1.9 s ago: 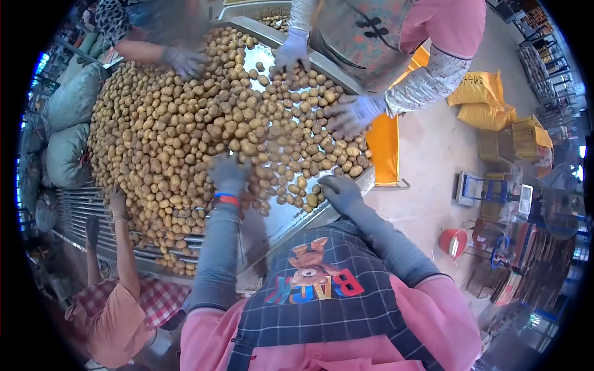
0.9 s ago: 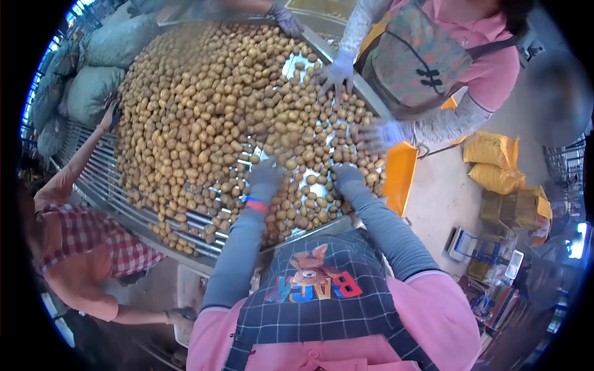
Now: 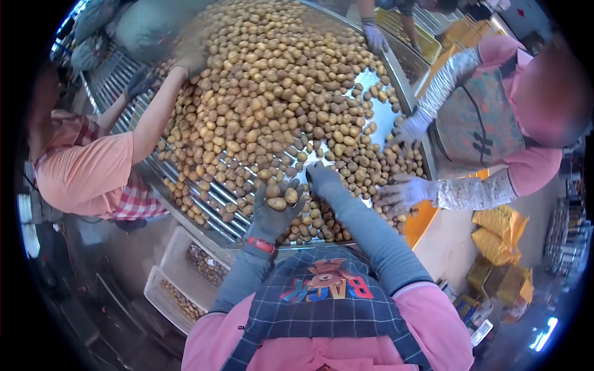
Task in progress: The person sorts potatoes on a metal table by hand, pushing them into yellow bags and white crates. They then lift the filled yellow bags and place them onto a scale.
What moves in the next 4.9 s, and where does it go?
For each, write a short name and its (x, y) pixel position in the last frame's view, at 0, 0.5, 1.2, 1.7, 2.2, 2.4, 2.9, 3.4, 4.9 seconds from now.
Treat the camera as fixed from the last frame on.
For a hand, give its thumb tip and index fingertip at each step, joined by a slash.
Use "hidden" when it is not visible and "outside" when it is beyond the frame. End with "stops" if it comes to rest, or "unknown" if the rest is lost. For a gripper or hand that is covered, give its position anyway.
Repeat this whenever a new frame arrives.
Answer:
pile of small potatoes: (274, 116) (260, 128) (240, 138) (294, 112) (290, 111) (295, 122) (290, 122) (275, 113) (287, 132)
oval tan potato: (277, 203) (262, 214) (210, 271) hidden hidden hidden hidden hidden hidden
oval tan potato: (291, 196) (264, 199) hidden hidden hidden hidden hidden hidden hidden
left hand: (285, 195)/(295, 185) (254, 194)/(276, 198) (195, 264)/(194, 254) (283, 199)/(279, 185) (279, 156)/(265, 145) (309, 203)/(305, 184) (283, 240)/(274, 222) (247, 148)/(241, 141) (314, 214)/(316, 200)
right hand: (313, 185)/(310, 170) (320, 202)/(317, 191) (266, 235)/(261, 225) (360, 193)/(358, 179) (394, 259)/(397, 253) (354, 232)/(356, 218) (325, 201)/(322, 198) (349, 198)/(346, 185) (356, 222)/(348, 205)

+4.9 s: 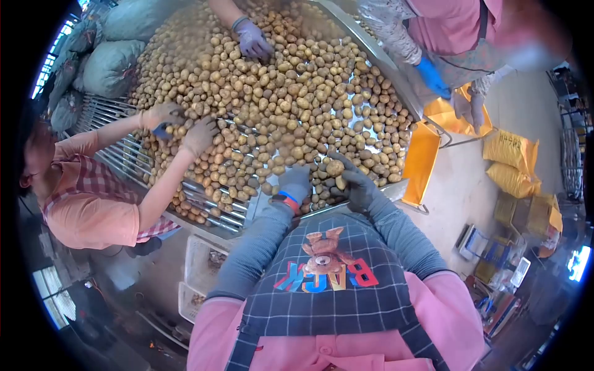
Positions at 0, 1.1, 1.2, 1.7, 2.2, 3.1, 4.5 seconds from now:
left hand: (307, 182)/(306, 168) (208, 301)/(208, 304) (215, 271)/(205, 273) (287, 210)/(271, 199) (291, 211)/(280, 201) (300, 182)/(284, 160) (269, 89)/(259, 76)
right hand: (342, 173)/(330, 159) (240, 229)/(237, 222) (258, 227)/(258, 221) (368, 185)/(364, 175) (392, 107)/(392, 101) (389, 124)/(390, 120) (307, 117)/(309, 101)

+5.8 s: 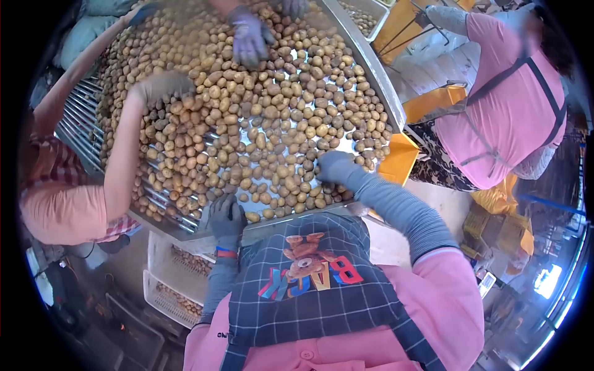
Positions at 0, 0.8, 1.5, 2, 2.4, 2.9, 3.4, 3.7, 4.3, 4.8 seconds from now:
pile of small potatoes: (241, 111) (241, 88) (236, 99) (239, 91) (250, 78) (267, 75) (308, 83) (341, 98) (312, 92) (269, 80)
left hand: (235, 206)/(233, 197) (236, 200)/(233, 192) (234, 200)/(231, 192) (238, 201)/(233, 194) (240, 198)/(235, 187) (255, 208)/(241, 184) (333, 193)/(331, 161) unknown
right hand: (322, 176)/(325, 171) (292, 153)/(288, 145) (311, 143)/(308, 134) (285, 162)/(282, 158) (365, 27)/(357, 31) (335, 192)/(331, 175) (343, 144)/(348, 131) (357, 200)/(354, 187) (307, 198)/(311, 188) (311, 205)/(304, 196)

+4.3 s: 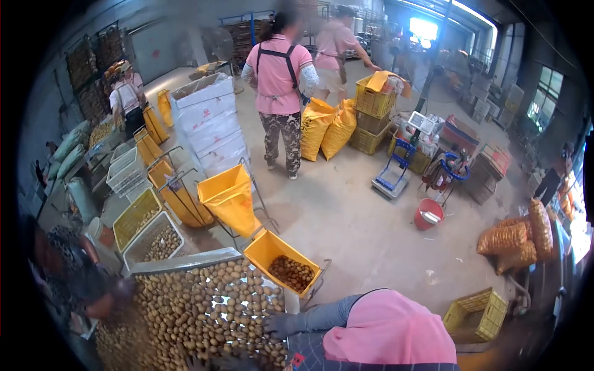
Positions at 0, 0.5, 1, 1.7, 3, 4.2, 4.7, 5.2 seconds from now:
pile of small potatoes: (195, 315) (185, 335) (186, 334) (182, 328) (192, 346) (189, 346) (194, 343) (195, 347)
right hand: (273, 338)/(269, 332) (285, 334)/(278, 337) (215, 309)/(212, 300) (200, 303)/(194, 293) (259, 298)/(249, 301) (197, 289)/(195, 280) (277, 326)/(264, 332) (196, 304)/(189, 293)

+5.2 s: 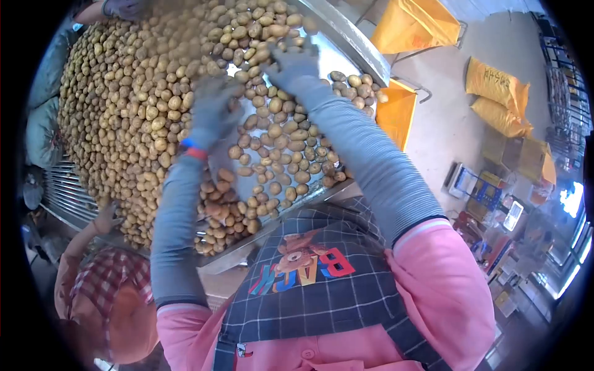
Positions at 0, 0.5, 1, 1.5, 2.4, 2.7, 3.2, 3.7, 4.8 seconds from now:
pile of small potatoes: (195, 116) (206, 122) (206, 117) (205, 131) (179, 148) (170, 158) (163, 172) (195, 113) (198, 95)
round tan potato: hidden hidden hidden hidden (312, 140) (228, 207) hidden hidden hidden
left hand: (242, 107)/(241, 82) (289, 202)/(280, 165) (255, 114)/(234, 90) (250, 214)/(244, 199) (247, 198)/(274, 179) (221, 218)/(237, 203) (214, 327)/(214, 321) (283, 206)/(266, 172) (324, 142)/(332, 122)
right hand: (264, 66)/(272, 42) (325, 110)/(317, 92) (347, 168)/(339, 152) (308, 175)/(303, 171) (305, 154)/(311, 129) (272, 183)/(265, 168) (219, 183)/(211, 174) (323, 174)/(307, 163) (298, 69)/(295, 53)

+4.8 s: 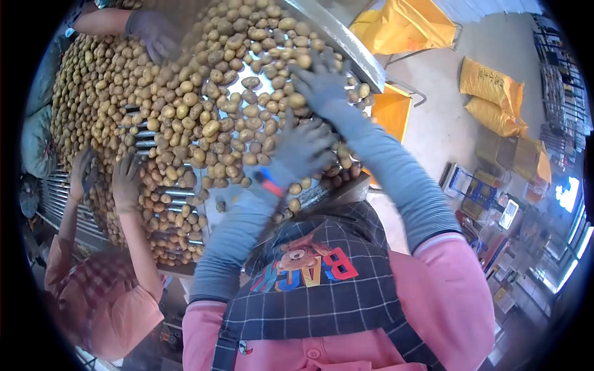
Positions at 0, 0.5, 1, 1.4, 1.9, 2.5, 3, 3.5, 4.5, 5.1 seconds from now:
pile of small potatoes: (195, 111) (203, 123) (194, 144) (181, 149) (181, 138) (185, 150) (180, 162) (182, 129) (197, 141) (186, 141)
small brown potato: hidden hidden hidden hidden hidden hidden (234, 247) (273, 202) hidden hidden
left hand: (325, 155)/(332, 136) (254, 218)/(244, 194) (233, 163)/(224, 142) (215, 232)/(220, 220) (258, 212)/(253, 200) (232, 198)/(223, 180) (226, 238)/(227, 217) (282, 205)/(279, 190) (197, 234)/(183, 224) (302, 182)/(287, 155)
right hand: (296, 81)/(293, 64) (297, 206)/(285, 196) (319, 131)/(320, 118) (316, 214)/(300, 201) (268, 184)/(256, 178) (266, 129)/(252, 118) (284, 216)/(266, 205) (199, 137)/(201, 107) (282, 160)/(267, 141) (335, 160)/(323, 149)

